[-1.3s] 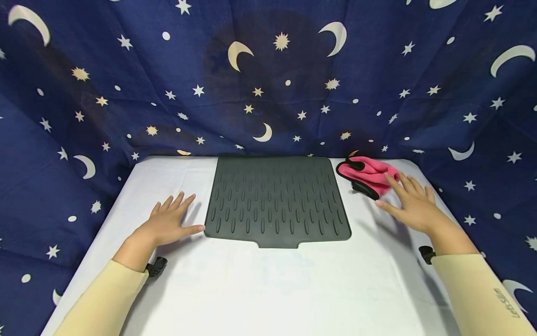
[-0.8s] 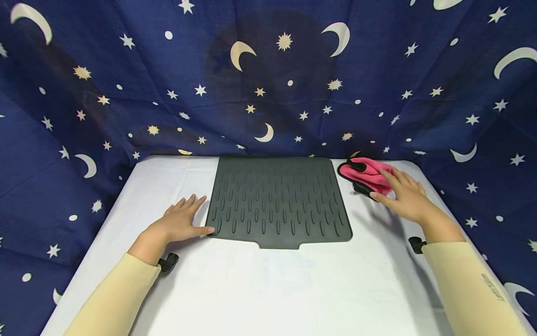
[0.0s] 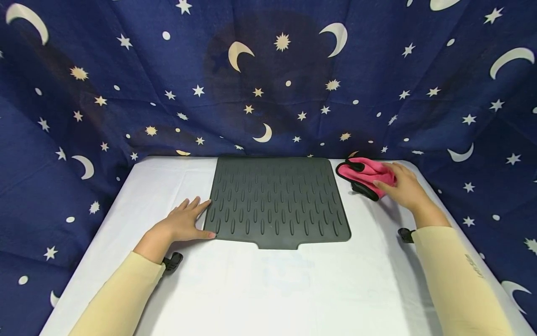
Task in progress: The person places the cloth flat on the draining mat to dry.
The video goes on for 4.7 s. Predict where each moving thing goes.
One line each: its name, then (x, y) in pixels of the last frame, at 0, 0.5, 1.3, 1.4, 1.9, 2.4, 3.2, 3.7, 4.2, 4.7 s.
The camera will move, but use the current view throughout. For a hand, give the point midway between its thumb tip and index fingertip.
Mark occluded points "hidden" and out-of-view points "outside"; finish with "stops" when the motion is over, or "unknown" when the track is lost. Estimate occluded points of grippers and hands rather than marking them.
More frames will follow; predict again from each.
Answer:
pink cloth with black trim: (368, 175) (368, 176) (365, 179) (364, 179) (362, 176) (358, 168) (324, 157) (302, 162) (287, 172) (283, 184)
right hand: (388, 173) (391, 175) (389, 171) (389, 169) (390, 157) (387, 147) (350, 133) (327, 140) (307, 150) (295, 164)

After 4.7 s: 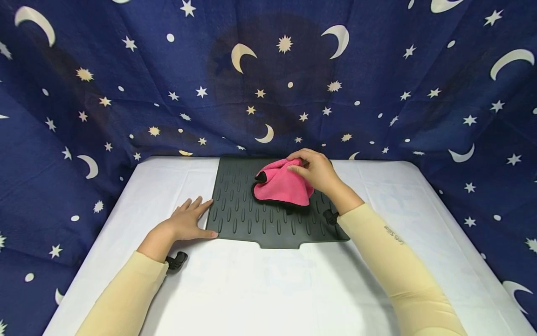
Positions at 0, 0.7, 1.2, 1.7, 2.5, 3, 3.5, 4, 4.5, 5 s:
right hand: (297, 164) (291, 175) (293, 172) (304, 169) (316, 173) (322, 176) (325, 178) (326, 179) (323, 183) (320, 182)

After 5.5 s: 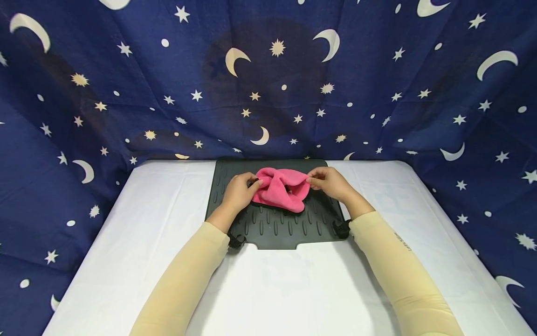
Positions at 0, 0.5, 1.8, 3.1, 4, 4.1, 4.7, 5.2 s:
left hand: (267, 180) (256, 172) (251, 176) (255, 187) (246, 187) (246, 189) (244, 197) (249, 190)
right hand: (316, 180) (324, 174) (319, 184) (308, 205) (321, 200) (325, 200) (328, 211) (316, 199)

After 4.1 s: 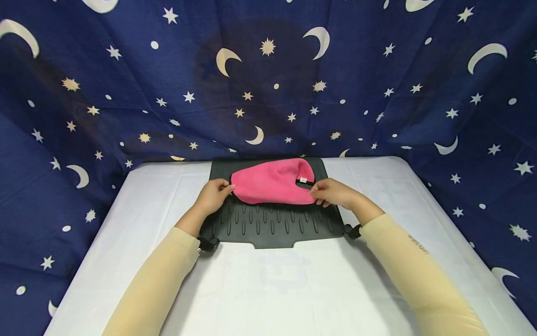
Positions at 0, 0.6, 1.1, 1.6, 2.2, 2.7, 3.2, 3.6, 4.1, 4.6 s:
pink cloth with black trim: (271, 182) (272, 193) (272, 193) (272, 193) (273, 193) (273, 193) (273, 195) stops
left hand: (241, 189) (239, 197) (244, 190) (238, 189) (235, 197) (237, 207) (235, 211) (236, 222) (238, 213) (241, 187)
right hand: (320, 197) (323, 208) (311, 196) (318, 198) (329, 203) (324, 201) (328, 206) (331, 214) (329, 207) (318, 193)

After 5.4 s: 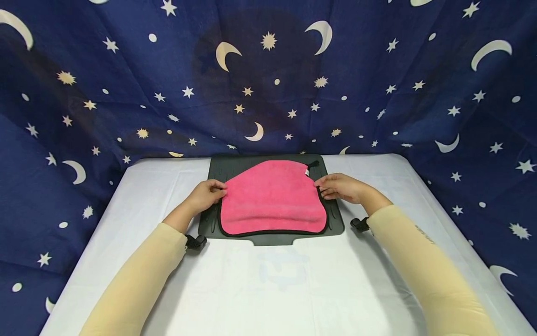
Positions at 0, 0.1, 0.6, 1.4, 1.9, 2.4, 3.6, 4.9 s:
left hand: (234, 189) (235, 186) (237, 177) (234, 176) (237, 168) (238, 163) (238, 171) (236, 215)
right hand: (326, 185) (324, 181) (316, 177) (322, 170) (318, 166) (318, 161) (317, 167) (328, 212)

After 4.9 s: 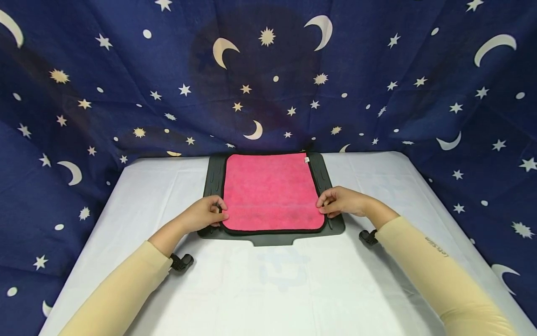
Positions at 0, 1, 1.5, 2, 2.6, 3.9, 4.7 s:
left hand: (235, 215) (250, 214) (259, 227) (247, 222) (242, 180) (240, 174) unknown
right hand: (329, 211) (313, 211) (304, 224) (311, 223) (313, 183) (313, 170) unknown

